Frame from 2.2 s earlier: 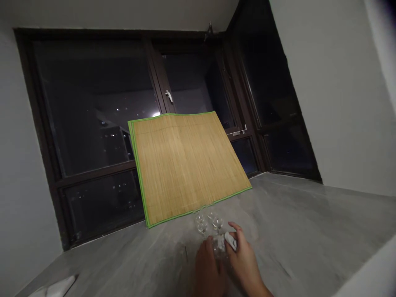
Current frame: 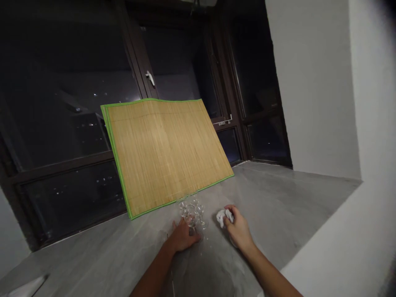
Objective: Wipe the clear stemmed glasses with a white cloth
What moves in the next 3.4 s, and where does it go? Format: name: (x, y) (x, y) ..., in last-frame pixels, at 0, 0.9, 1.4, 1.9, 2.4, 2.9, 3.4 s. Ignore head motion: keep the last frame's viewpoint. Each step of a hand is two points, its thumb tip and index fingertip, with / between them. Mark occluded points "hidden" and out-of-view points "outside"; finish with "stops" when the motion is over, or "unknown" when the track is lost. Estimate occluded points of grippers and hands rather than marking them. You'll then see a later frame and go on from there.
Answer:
clear stemmed glass: (191, 223) (179, 233) (164, 257) (139, 255) (135, 249) (129, 251) (131, 244)
clear stemmed glass: (184, 213) (175, 226) (166, 241) (143, 242) (139, 237) (137, 238) (137, 234)
clear stemmed glass: (183, 206) (177, 218) (167, 228) (144, 231) (141, 227) (142, 227) (138, 223)
left hand: (199, 236)/(195, 216) (192, 249)/(190, 229) (181, 283)/(183, 251) (154, 269)/(159, 247) (149, 263)/(153, 243) (147, 264)/(152, 244) (149, 255)/(152, 239)

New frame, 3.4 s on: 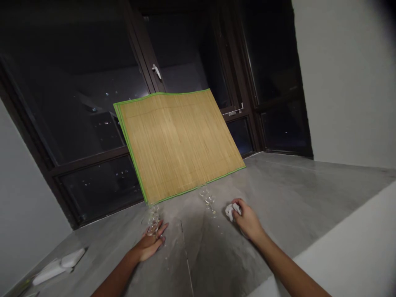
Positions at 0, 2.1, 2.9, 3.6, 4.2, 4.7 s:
clear stemmed glass: (149, 228) (143, 239) stops
clear stemmed glass: (210, 202) (210, 202) (210, 201) (177, 219) (173, 215) (171, 223)
clear stemmed glass: (204, 195) (204, 195) (206, 195) (173, 210) (171, 207) (170, 207)
left hand: (165, 237)/(167, 225) (182, 279)/(186, 264) (218, 208)/(213, 202) (182, 227)/(181, 216) (178, 223)/(175, 215) (177, 228)/(175, 222)

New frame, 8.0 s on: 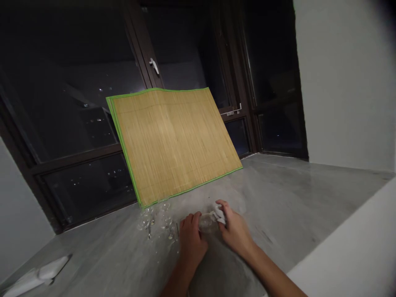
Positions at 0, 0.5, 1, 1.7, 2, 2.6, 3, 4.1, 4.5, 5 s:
white cloth: (216, 214) (213, 219) (211, 221) (213, 222) (206, 225) (209, 231) (213, 227) (214, 223) (220, 218) (224, 223)
clear stemmed glass: (205, 221) (205, 220) (207, 222) (206, 223) (202, 225) (206, 231) (208, 228) (209, 225) (208, 222) (190, 212)
left hand: (197, 233)/(201, 215) (194, 229)/(198, 213) (198, 234)/(203, 216) (197, 234)/(202, 217) (196, 230)/(200, 221) (202, 240)/(207, 221) (204, 239)/(209, 221) (210, 231)/(212, 220) (206, 227)/(207, 216) (199, 216)/(194, 211)
right hand: (224, 221)/(217, 201) (218, 224)/(213, 206) (218, 216)/(212, 206) (217, 225)/(214, 205) (215, 241)/(205, 212) (214, 253)/(205, 211) (211, 237)/(206, 210) (223, 223)/(216, 205) (232, 221)/(222, 201) (226, 218)/(228, 202)

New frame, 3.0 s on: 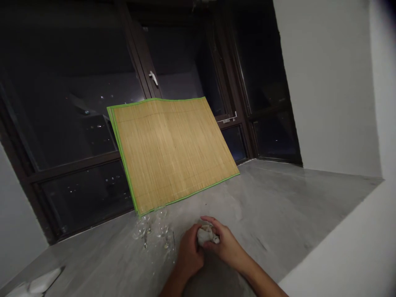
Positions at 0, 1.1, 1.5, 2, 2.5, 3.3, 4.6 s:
white cloth: (208, 235) (208, 230) (215, 225) (220, 231) (220, 225) (221, 230) (218, 233)
clear stemmed glass: (202, 236) (200, 232) (200, 230) (183, 219) (184, 219) (201, 208) (201, 208)
left hand: (199, 248)/(204, 229) (205, 239)/(208, 228) (202, 235)/(203, 224) (195, 224)/(191, 219) (194, 232)/(191, 233) (207, 240)/(208, 231) (168, 226)/(160, 225)
right hand: (206, 245)/(201, 218) (217, 231)/(211, 212) (226, 228)/(216, 208) (221, 226)/(223, 209) (231, 231)/(225, 205) (231, 228)/(224, 207) (228, 239)/(219, 210)

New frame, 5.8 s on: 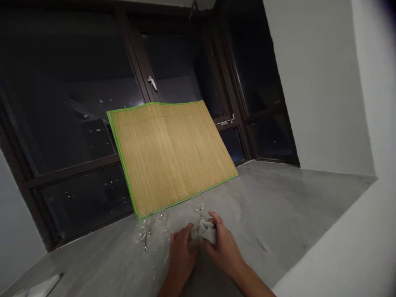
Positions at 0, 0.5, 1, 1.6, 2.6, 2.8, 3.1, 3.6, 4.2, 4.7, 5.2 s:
white cloth: (206, 231) (209, 230) (201, 234) (204, 234) (206, 235) (212, 228) (205, 236) (207, 232) (226, 216) (222, 219) (221, 220)
clear stemmed glass: (195, 236) (200, 235) (195, 235) (199, 236) (199, 236) (197, 236) (198, 238) (196, 238) (205, 220) (202, 219) (205, 214)
left hand: (194, 243)/(194, 226) (197, 246)/(198, 227) (191, 244)/(191, 226) (197, 246)/(198, 227) (196, 249)/(198, 228) (191, 246)/(191, 226) (195, 246)/(196, 229) (197, 247)/(195, 229) (213, 220)/(208, 217) (211, 228)/(210, 219) (213, 227)/(210, 215)
right hand: (210, 240)/(208, 214) (215, 231)/(214, 213) (208, 247)/(202, 218) (211, 237)/(206, 214) (211, 236)/(208, 218) (217, 230)/(215, 214) (210, 237)/(206, 215) (208, 233)/(209, 211) (226, 213)/(234, 202) (221, 216)/(229, 203) (220, 217)/(227, 203)

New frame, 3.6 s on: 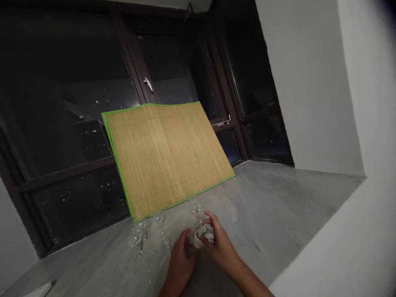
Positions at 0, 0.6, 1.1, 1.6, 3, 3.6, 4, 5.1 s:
white cloth: (203, 235) (221, 219) (217, 221) (216, 223) (205, 242) (196, 251) (205, 236) (198, 251)
clear stemmed glass: (137, 240) (137, 240) (137, 240) (137, 240) (137, 239) (189, 247) (195, 243) (191, 249)
clear stemmed glass: (192, 241) (202, 222) (199, 221) (202, 216) stops
left hand: (193, 250)/(191, 231) (209, 222)/(205, 220) (207, 230)/(206, 221) (209, 229)/(207, 217) (149, 237)/(143, 234) (186, 251)/(190, 237) (188, 253)/(192, 235) (183, 261)/(190, 238)
right hand: (204, 236)/(205, 214) (221, 216)/(230, 204) (217, 218)/(225, 205) (215, 220)/(222, 205) (207, 242)/(214, 209) (201, 254)/(191, 237) (210, 240)/(205, 222) (202, 253)/(196, 224)

